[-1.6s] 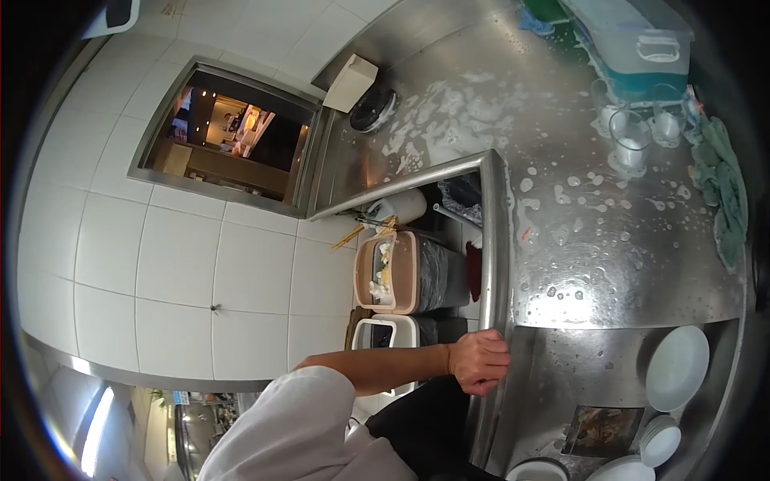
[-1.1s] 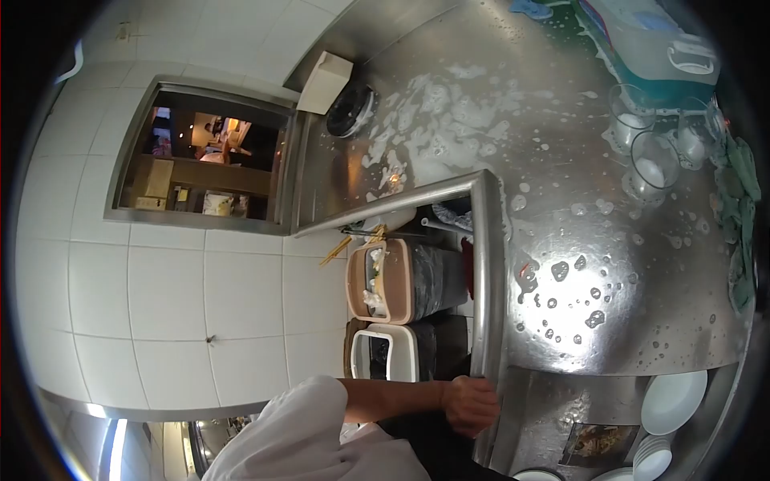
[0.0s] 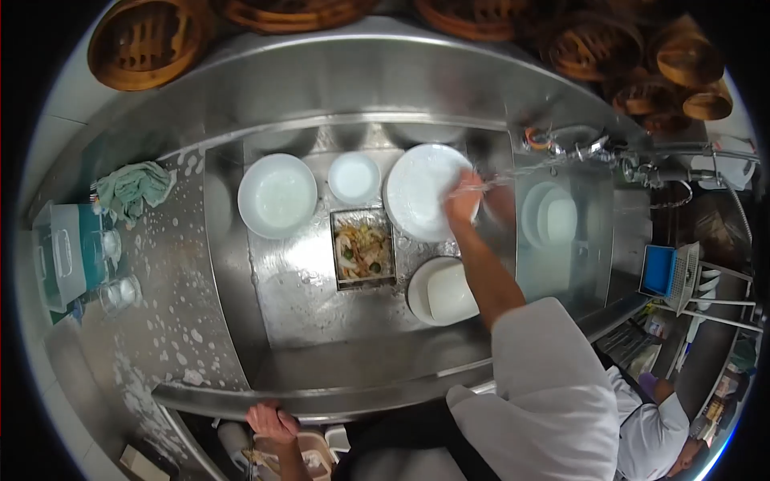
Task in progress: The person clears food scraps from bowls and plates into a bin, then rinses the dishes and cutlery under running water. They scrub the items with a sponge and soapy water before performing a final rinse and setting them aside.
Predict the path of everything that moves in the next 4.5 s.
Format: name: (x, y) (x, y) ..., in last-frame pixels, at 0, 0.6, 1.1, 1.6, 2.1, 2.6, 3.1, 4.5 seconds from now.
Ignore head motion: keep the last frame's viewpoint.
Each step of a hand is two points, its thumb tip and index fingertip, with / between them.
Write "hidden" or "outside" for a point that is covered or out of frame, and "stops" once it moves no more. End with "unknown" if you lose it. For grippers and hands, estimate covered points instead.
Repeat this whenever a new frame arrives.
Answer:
stack of white plates: (431, 192) (431, 192) (431, 192) (432, 192) (459, 231) (458, 209) (466, 207) (422, 207)
left hand: (282, 406)/(279, 401) (284, 408)/(280, 402) (282, 401)/(280, 399) (275, 373)/(276, 370) (425, 226)/(437, 223) (428, 221)/(440, 213) (426, 214)/(433, 204) (419, 226)/(411, 206)
right hand: (442, 188)/(443, 182) (443, 205)/(444, 200) (436, 230)/(442, 220) (464, 209)/(458, 211) (530, 237)/(531, 227) (525, 197)/(542, 192) (542, 214)/(552, 213) (470, 203)/(471, 194)

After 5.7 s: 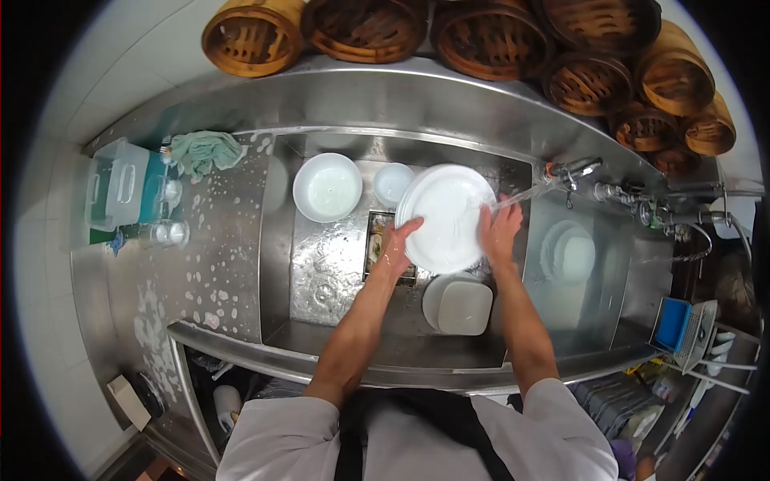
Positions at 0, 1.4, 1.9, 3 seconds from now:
stack of white plates: (446, 219) (422, 210) (457, 214) (425, 191)
white round plate: hidden (468, 225) (462, 215) (429, 193)
left hand: (422, 217)/(423, 207) (399, 218)/(396, 197) (416, 208)/(437, 205) (402, 197)/(402, 179)
right hand: (487, 208)/(497, 204) (482, 244)/(497, 244) (476, 244)/(479, 234) (485, 276)/(496, 272)

